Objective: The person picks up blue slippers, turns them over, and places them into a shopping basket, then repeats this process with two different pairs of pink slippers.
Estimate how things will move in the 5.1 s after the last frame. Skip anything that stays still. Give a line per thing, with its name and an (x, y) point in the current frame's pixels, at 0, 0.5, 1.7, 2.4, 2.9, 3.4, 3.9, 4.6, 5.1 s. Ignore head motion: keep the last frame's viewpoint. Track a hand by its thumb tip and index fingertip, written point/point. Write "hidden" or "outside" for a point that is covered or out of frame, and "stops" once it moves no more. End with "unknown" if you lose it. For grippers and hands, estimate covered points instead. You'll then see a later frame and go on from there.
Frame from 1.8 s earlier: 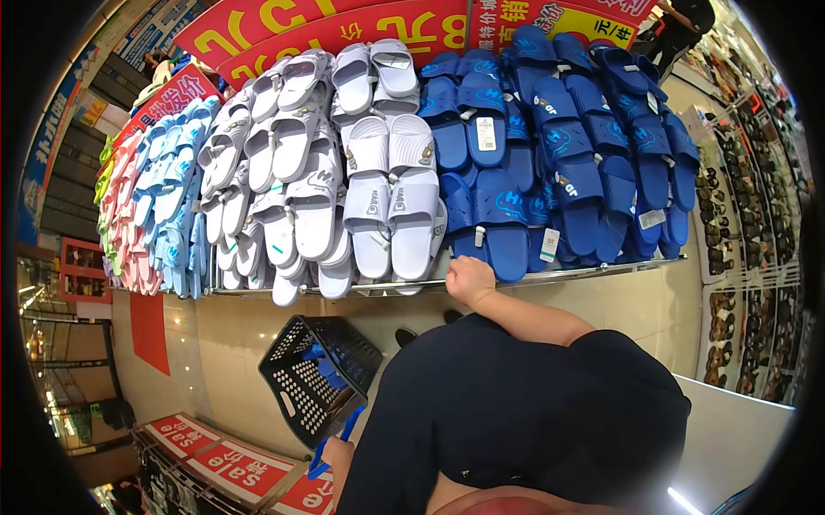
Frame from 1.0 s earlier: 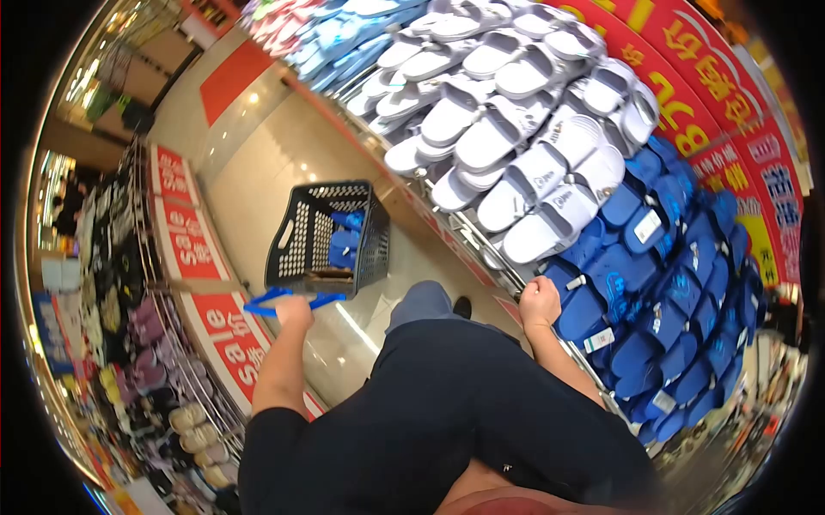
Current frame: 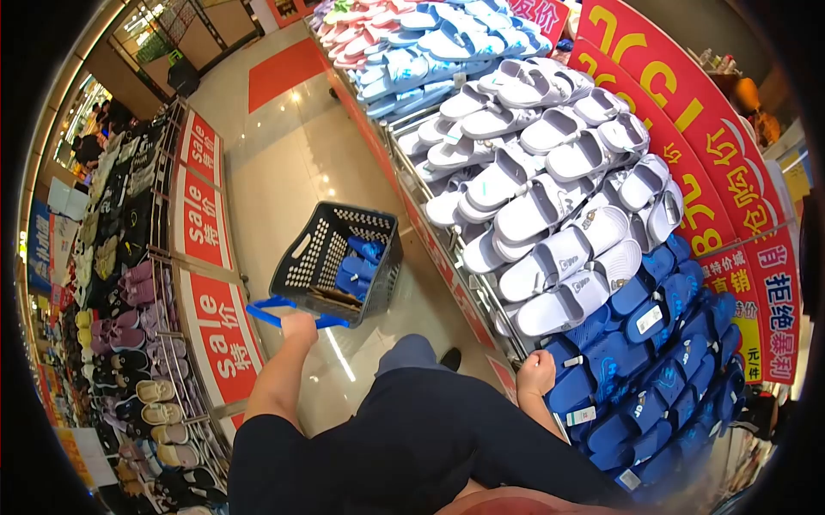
black shopping basket with blue handle: (336, 263) (300, 234) (248, 167) (268, 76) (272, 57) (264, 44) (285, 29) (306, 23) (306, 23)
left hand: (309, 330)/(306, 327) (334, 299)/(331, 289) (301, 225)/(297, 220) (291, 142)/(289, 140) (290, 114)/(287, 114) (286, 86)/(280, 90) (269, 80)/(264, 91) (287, 75)/(284, 78) outside
right hand: (536, 355)/(533, 356) (540, 358)/(549, 353) (306, 232)/(299, 209) (293, 145)/(289, 133) (290, 119)/(289, 108) (293, 90)/(293, 77) (338, 44)/(341, 30) stops

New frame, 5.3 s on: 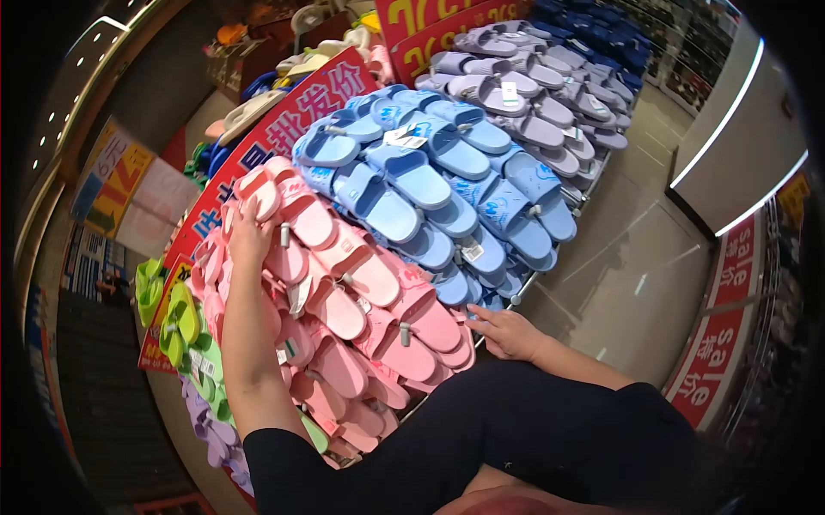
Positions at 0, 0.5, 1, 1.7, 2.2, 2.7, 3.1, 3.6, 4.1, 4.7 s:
pale pink slippers with embossed lettering: (253, 200) (247, 210) (416, 292) (418, 333) (406, 337) (407, 333) (409, 330) (394, 342) stops
left hand: (273, 219)/(255, 196) (262, 250)/(246, 234) (448, 363)/(430, 346) (369, 356)/(383, 346) (355, 372)/(363, 348) (403, 346)/(352, 347) (427, 340)/(394, 327) (384, 340)/(386, 328) (380, 340)/(381, 328) (379, 339)/(380, 323)
right hand: (488, 340)/(469, 322) (484, 316)/(467, 299) (459, 285)/(424, 283) (474, 286)/(445, 304) (450, 290)/(420, 296) (435, 292)/(415, 304) (441, 294)/(422, 302) (405, 317)/(389, 296) (411, 292)/(399, 295) (429, 305)/(406, 299)

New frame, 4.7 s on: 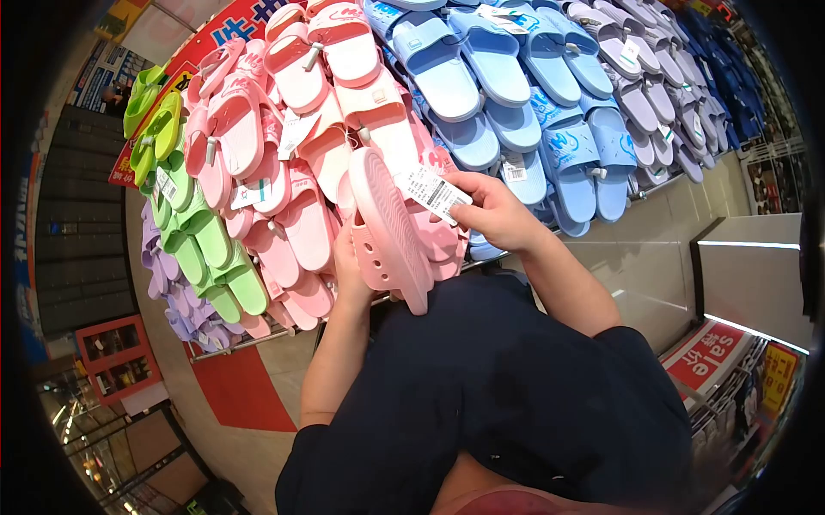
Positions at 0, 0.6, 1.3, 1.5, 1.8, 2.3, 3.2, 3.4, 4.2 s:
pale pink slippers with embossed lettering: (387, 229) (420, 217) (431, 215) (429, 206) (443, 193) (385, 320) (377, 370) (381, 359) (381, 359)
left hand: (369, 220)/(378, 201) (390, 257)/(384, 232) (441, 248)/(389, 229) (445, 236)/(400, 223) (448, 290)/(401, 274) (363, 386)/(351, 382) (366, 384)/(361, 378) (368, 381)/(366, 378) (385, 353)/(379, 347)
right hand: (450, 210)/(425, 189) (459, 240)/(440, 200) (493, 220)/(463, 199) (490, 232)/(463, 210) (503, 216)/(458, 200) (407, 360)/(390, 340) (446, 341)/(441, 333) (443, 336)/(438, 329) (448, 287)/(433, 275)

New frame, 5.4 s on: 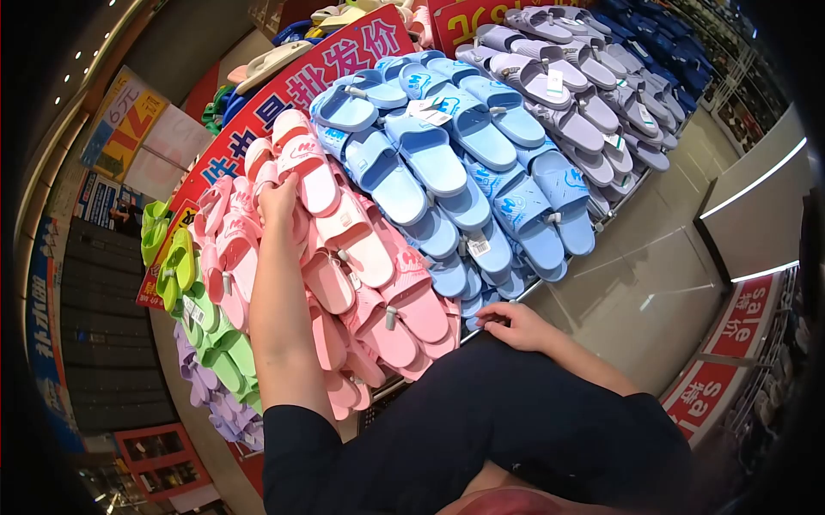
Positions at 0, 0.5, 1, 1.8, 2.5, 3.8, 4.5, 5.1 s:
pink slippers with Hi bear print: (291, 167) (291, 208) (408, 305) (394, 308) (365, 309) (332, 290) (336, 293) (401, 308)
left hand: (294, 175)/(284, 183) (284, 224)/(291, 233) (376, 349)/(386, 347) (336, 359)/(361, 328) (308, 345)/(331, 303) (284, 328)/(305, 287) (284, 331)/(306, 290) (324, 338)/(340, 311)
right hand: (487, 326)/(477, 315) (462, 332)/(449, 312) (434, 306)/(420, 283) (450, 325)/(412, 282) (419, 291)/(383, 297) (402, 321)/(375, 353) (418, 345)/(398, 333) (429, 286)/(400, 298)

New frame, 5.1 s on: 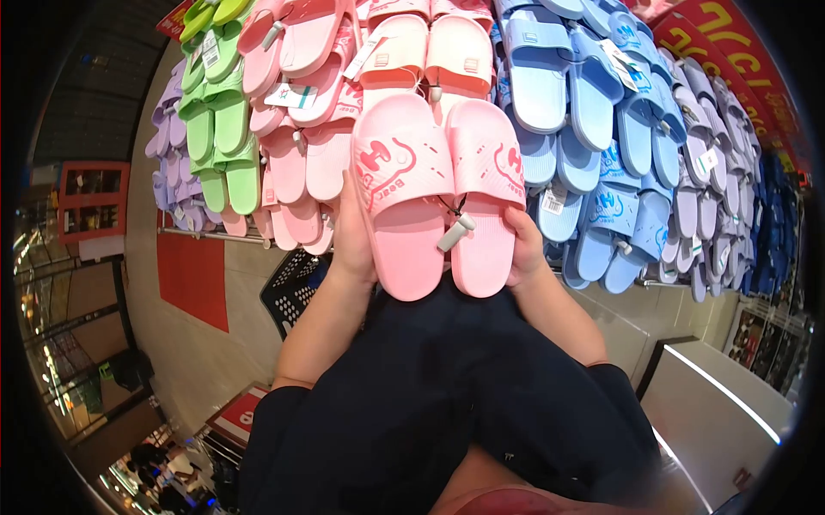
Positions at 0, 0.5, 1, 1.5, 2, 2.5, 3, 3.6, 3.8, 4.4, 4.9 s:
pink slippers with Hi bear print: (441, 193) (411, 216) (342, 253) (328, 327) (336, 306) stops
pink slippers with Hi bear print: (287, 36) (287, 36) (287, 36) (287, 36) (287, 36) (287, 36) (287, 36) (298, 26) (293, 35) (442, 171) (453, 177)
left hand: (351, 170)/(396, 152) (365, 304)/(360, 291) (285, 329)/(283, 297) (316, 331)/(307, 324) (337, 323)/(337, 321) (318, 294)/(312, 290) (268, 105)/(256, 92) (285, 21)/(275, 25) (275, 35)/(272, 37) (414, 210)/(417, 185) (393, 198)/(384, 169)
right hand: (511, 210)/(466, 190) (439, 257)/(403, 232) (367, 328)/(343, 307) (379, 314)/(361, 294) (399, 303)/(386, 287) (483, 246)/(475, 231) (495, 242)/(484, 227) (477, 267)/(474, 247) (469, 269)/(467, 245) (464, 210)/(455, 185) (485, 217)/(468, 192)

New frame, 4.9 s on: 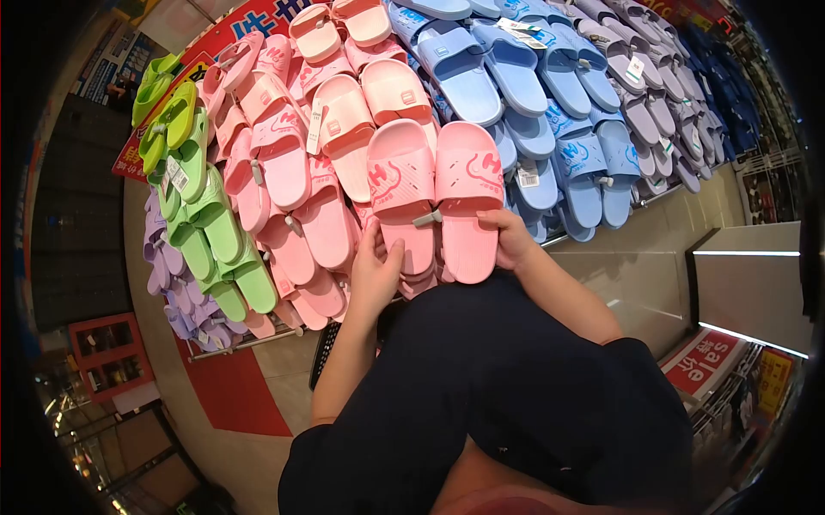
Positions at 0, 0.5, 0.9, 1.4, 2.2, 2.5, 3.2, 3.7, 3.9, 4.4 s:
pink slippers with Hi bear print: (436, 197) (430, 234) (428, 222) (434, 222) (416, 210) (419, 211) (422, 208) (419, 211) (415, 210) (412, 204)
left hand: (395, 236)/(376, 217) (334, 245)/(379, 216) (352, 234)/(396, 212) (365, 241)/(390, 226) (367, 304)/(384, 290) (359, 306)/(383, 298) (374, 302)/(385, 296) (378, 279)/(367, 263) (412, 252)/(398, 237) (427, 238)/(404, 209)
right hand: (478, 213)/(454, 202) (489, 242)/(452, 212) (479, 234)/(445, 207) (499, 214)/(451, 210) (477, 195)/(427, 202) (478, 193)/(434, 197) (480, 196)/(441, 194) (474, 210)/(431, 212) (468, 212)/(434, 200) (475, 229)/(436, 194)

